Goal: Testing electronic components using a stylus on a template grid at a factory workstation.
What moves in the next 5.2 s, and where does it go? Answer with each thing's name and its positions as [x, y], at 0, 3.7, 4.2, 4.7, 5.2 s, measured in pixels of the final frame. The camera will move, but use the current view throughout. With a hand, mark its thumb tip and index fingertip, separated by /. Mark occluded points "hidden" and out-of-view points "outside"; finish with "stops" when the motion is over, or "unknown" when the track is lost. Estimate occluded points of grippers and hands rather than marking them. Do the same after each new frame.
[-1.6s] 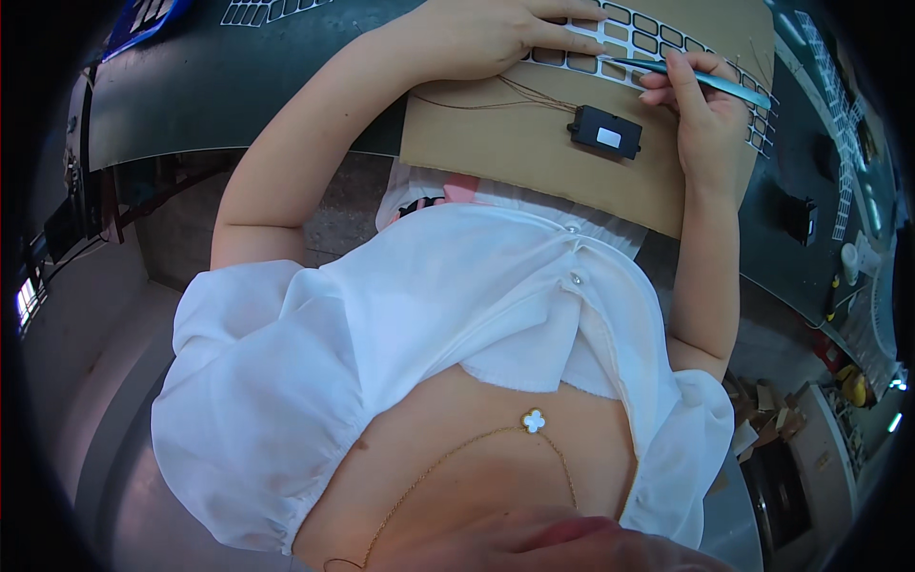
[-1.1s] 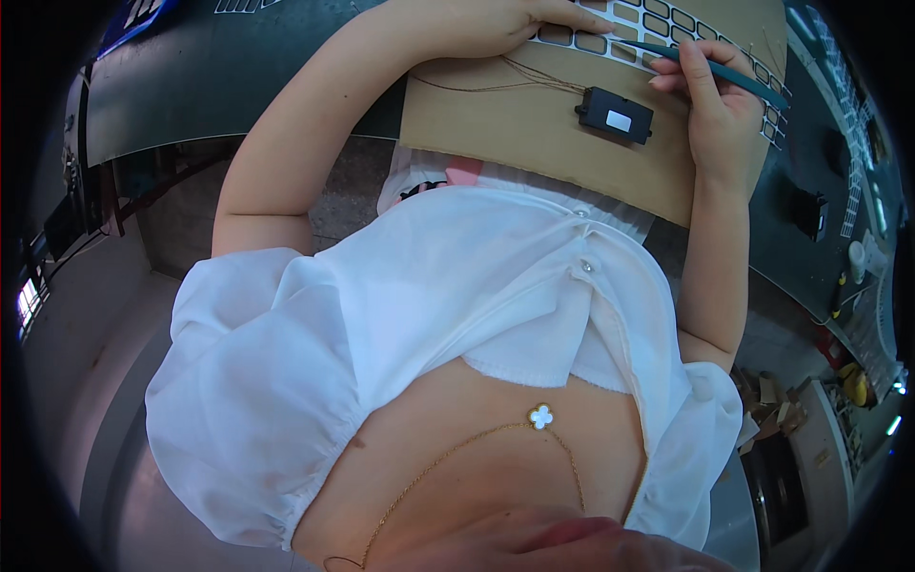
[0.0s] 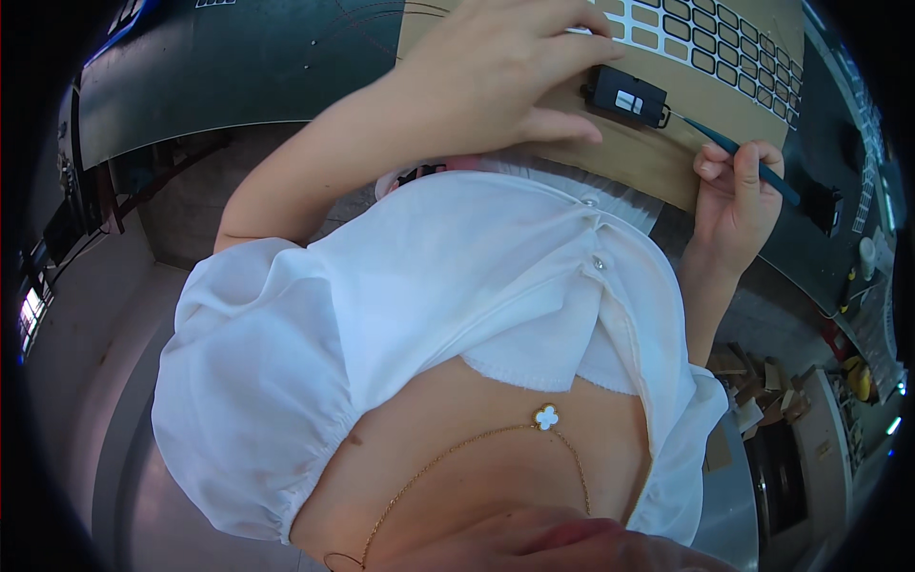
teal tweezers: [743, 156] [724, 136] stops
thin black rectangular gasket: [650, 110] [629, 104] stops
right hand: [752, 154]/[747, 146] [733, 132]/[726, 124] [730, 131]/[725, 123] [726, 130]/[725, 121] [723, 135]/[724, 128]

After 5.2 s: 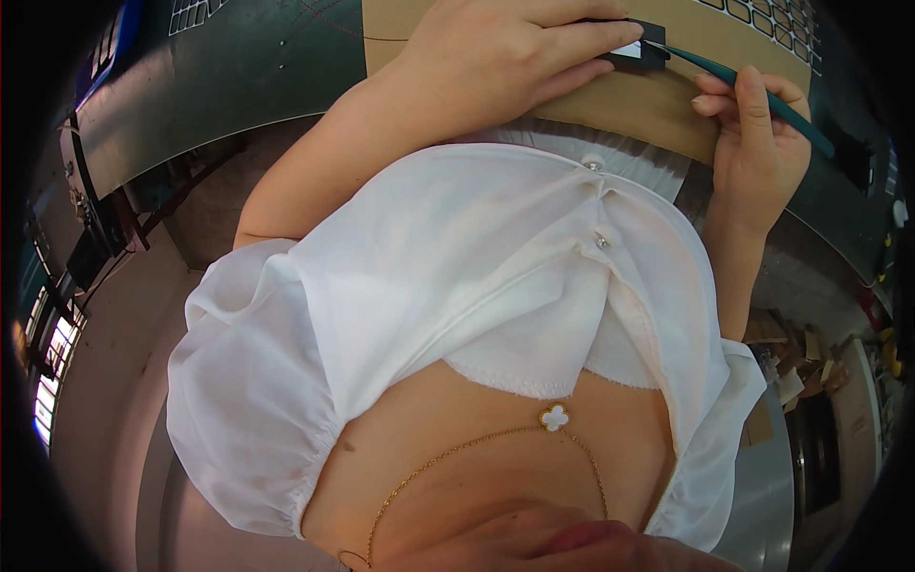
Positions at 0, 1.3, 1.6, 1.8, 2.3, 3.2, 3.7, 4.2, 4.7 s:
teal tweezers: [743, 83] [739, 97] [739, 96] [741, 98] [786, 129] [889, 237] [891, 257] hidden outside
black wired module with white window: [626, 43] [626, 50] [625, 49] [624, 47] [624, 43] [618, 48] [625, 56] stops
left hand: [600, 71]/[633, 34] [592, 64]/[607, 30] [589, 63]/[604, 30] [585, 62]/[603, 27] [592, 64]/[620, 17] [592, 64]/[635, 4] [606, 68]/[640, 13] [610, 48]/[616, 4] [622, 62]/outside
right hand: [745, 75]/[745, 69] [749, 98]/[756, 92] [751, 101]/[752, 93] [761, 103]/[758, 94] [792, 136]/[793, 110] [886, 205]/[892, 224] unknown

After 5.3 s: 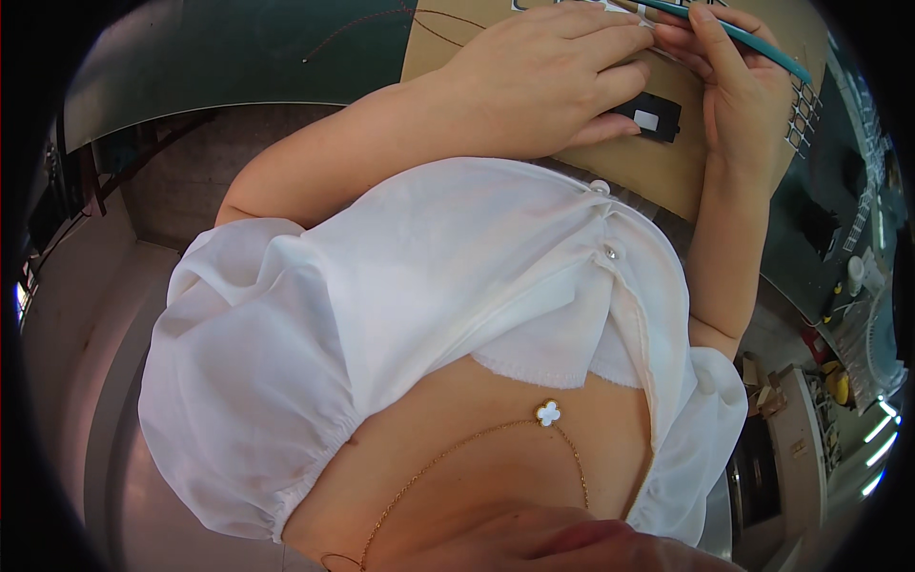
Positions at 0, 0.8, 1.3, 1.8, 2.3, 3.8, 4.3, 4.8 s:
teal tweezers: [725, 29] [761, 168] [736, 165] [730, 179] [730, 167] hidden [731, 169] [729, 167]
thin black rectangular gasket: hidden [673, 117] [646, 118] [645, 122] [643, 117] hidden [644, 117] [642, 116]
left hand: [640, 120]/[653, 64] [610, 124]/[630, 79] [598, 122]/[614, 83] [598, 120]/[613, 83] [590, 121]/[603, 85] unknown
right hand: [693, 8]/[698, 8] [761, 170]/[772, 157] [737, 168]/[750, 162] [734, 181]/[746, 180] [734, 171]/[746, 161] unknown

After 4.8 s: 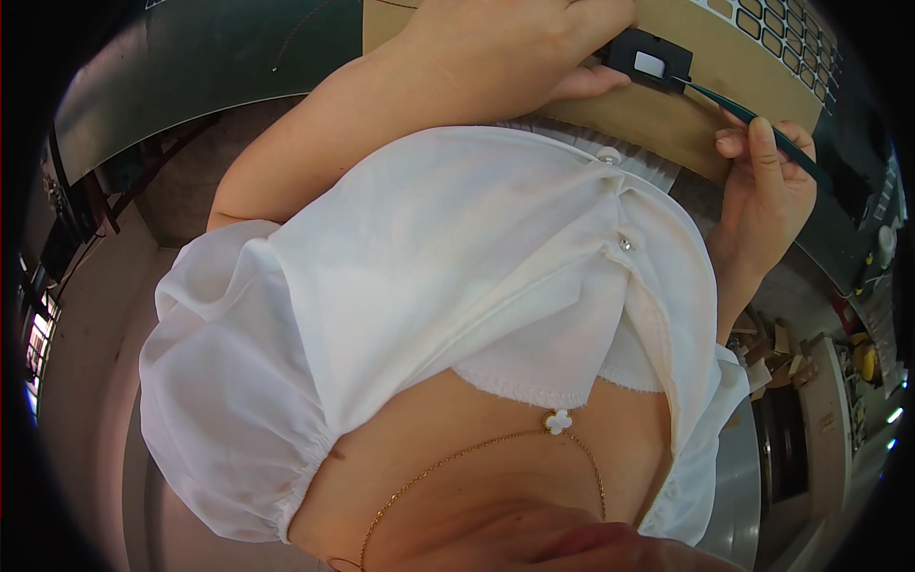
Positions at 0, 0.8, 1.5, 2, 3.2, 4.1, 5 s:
teal tweezers: [755, 120] [751, 118] [747, 116] [801, 149] [866, 273] outside outside

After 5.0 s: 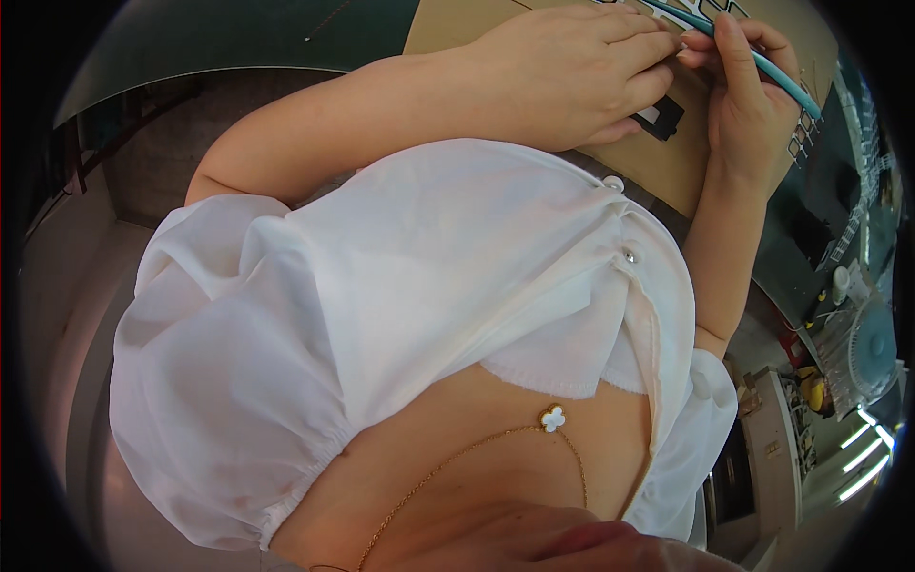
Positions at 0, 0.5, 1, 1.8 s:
teal tweezers: [741, 47] [742, 49] [766, 65] [735, 169]
right hand: [729, 35]/[726, 25] [720, 34]/[721, 29] [788, 83]/[779, 66] [749, 174]/[748, 169]

